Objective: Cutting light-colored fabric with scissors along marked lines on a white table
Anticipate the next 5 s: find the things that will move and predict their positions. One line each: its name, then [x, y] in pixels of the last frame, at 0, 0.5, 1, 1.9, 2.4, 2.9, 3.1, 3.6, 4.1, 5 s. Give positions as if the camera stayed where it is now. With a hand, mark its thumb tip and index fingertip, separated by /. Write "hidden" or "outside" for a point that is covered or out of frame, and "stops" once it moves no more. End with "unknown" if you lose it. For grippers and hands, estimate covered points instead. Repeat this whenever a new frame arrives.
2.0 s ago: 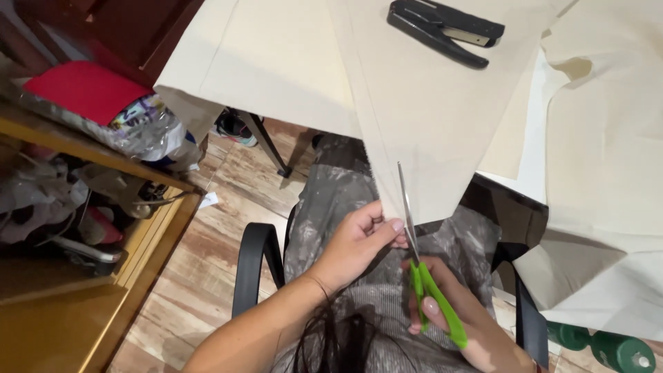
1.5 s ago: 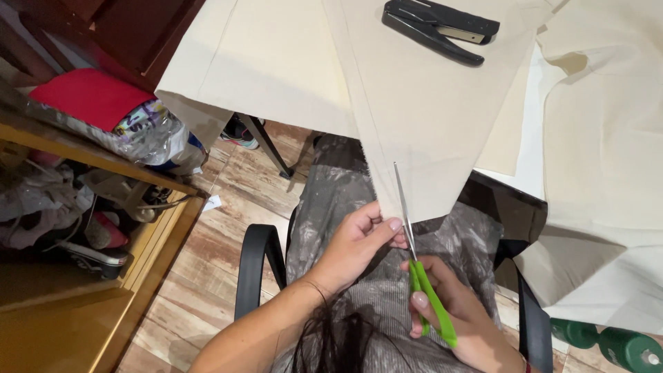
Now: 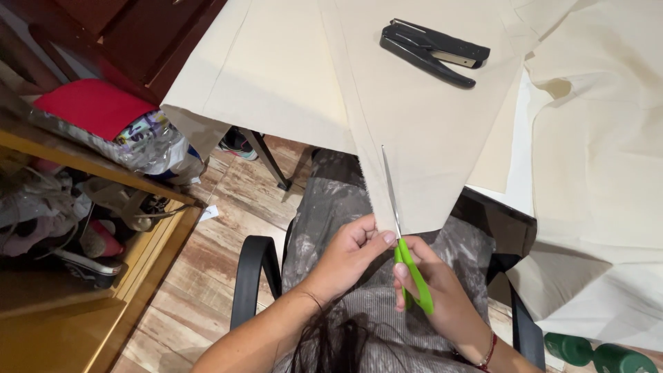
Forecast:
green-handled scissors: [400, 240] [400, 239] [400, 235] [386, 209] [383, 200] [382, 179] [382, 181] [385, 182] [454, 278] [379, 146]
tapered cream fabric panel: [420, 112] [420, 111] [425, 106] [419, 99] [419, 96] stops
narrow cream fabric strip: hidden hidden hidden [365, 166] [364, 164] [367, 161] [367, 160] [365, 150] [354, 125] [358, 125]
left hand: [393, 235]/[402, 233] [393, 237]/[403, 232] [382, 178]/[383, 189] [376, 179]/[382, 189] [374, 181]/[383, 184] [374, 184]/[382, 190] [374, 184]/[380, 192] [355, 146]/[350, 137] [355, 124]/[365, 103] [362, 135]/[351, 100]
right hand: [391, 265]/[381, 249] [390, 267]/[383, 253] [393, 260]/[382, 245] [377, 234]/[366, 219] [372, 223]/[370, 242] [373, 201]/[374, 233] [372, 202]/[366, 220] [378, 208]/[370, 208] [470, 295]/[443, 282] [379, 158]/[362, 163]

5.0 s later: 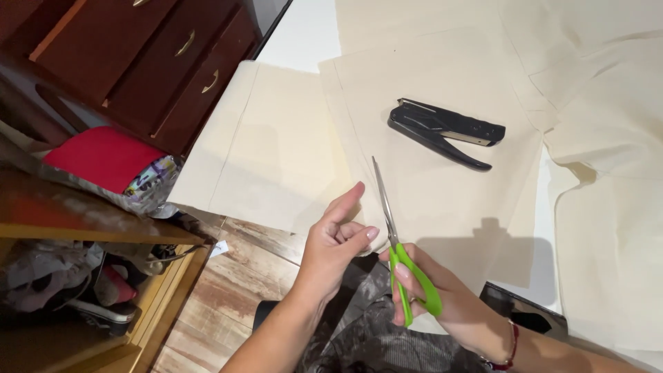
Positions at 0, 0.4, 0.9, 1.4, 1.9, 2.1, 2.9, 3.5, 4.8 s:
green-handled scissors: [395, 245] [390, 238] [389, 239] [389, 228] [387, 213] [386, 214] [378, 180] [378, 182] [367, 161]
tapered cream fabric panel: [435, 178] [433, 176] [431, 174] [432, 174] [434, 175] [433, 175] [432, 171] [433, 158] [433, 158]
narrow cream fabric strip: [371, 216] [369, 212] [370, 211] [371, 210] [370, 210] [369, 210] [363, 185] [358, 169] [353, 164]
left hand: [375, 230]/[361, 186] [375, 231]/[361, 186] [375, 231]/[361, 187] [374, 232]/[362, 187] [375, 233]/[362, 187] [374, 234]/[362, 188] [374, 233]/[361, 187] [364, 215]/[363, 173] [347, 140]/[334, 110]
right hand: [395, 265]/[376, 258] [385, 256]/[370, 251] [382, 262]/[374, 259] [381, 250]/[374, 251] [378, 232]/[373, 244] [375, 235]/[372, 244] [370, 195]/[363, 197] [369, 199]/[366, 200] [360, 170]/[355, 183]

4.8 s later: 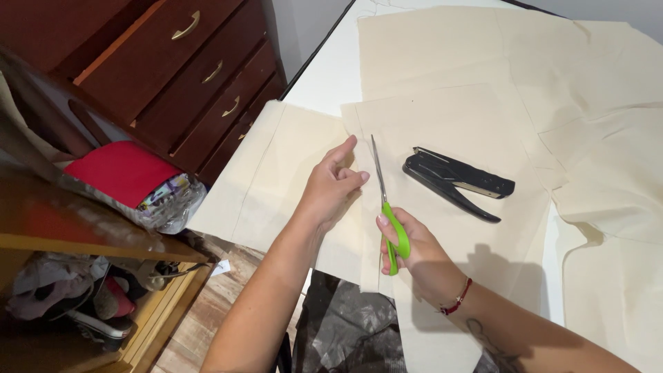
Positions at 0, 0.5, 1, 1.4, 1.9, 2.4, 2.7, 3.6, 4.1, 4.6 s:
green-handled scissors: [384, 203] [384, 194] [382, 186] [382, 187] [382, 185] [378, 159] [377, 160] [374, 138] [374, 136] [469, 124]
narrow cream fabric strip: [369, 202] [369, 198] [367, 198] [367, 199] [366, 195] [364, 195] [363, 195] [363, 193] [363, 194] [333, 186]
left hand: [365, 180]/[353, 149] [364, 180]/[352, 150] [363, 182]/[351, 150] [363, 181]/[354, 149] [358, 141]/[353, 115] [356, 141]/[347, 113] [356, 142]/[348, 112] [358, 142]/[349, 108] [359, 144]/[351, 113] [319, 147]/[312, 109]
right hand: [379, 212]/[371, 223] [378, 204]/[371, 211] [376, 195]/[370, 205] [375, 201]/[370, 204] [376, 196]/[370, 202] [373, 165]/[369, 184] [369, 170]/[367, 184] [365, 145]/[361, 160] [364, 147]/[361, 153] [434, 156]/[444, 128]

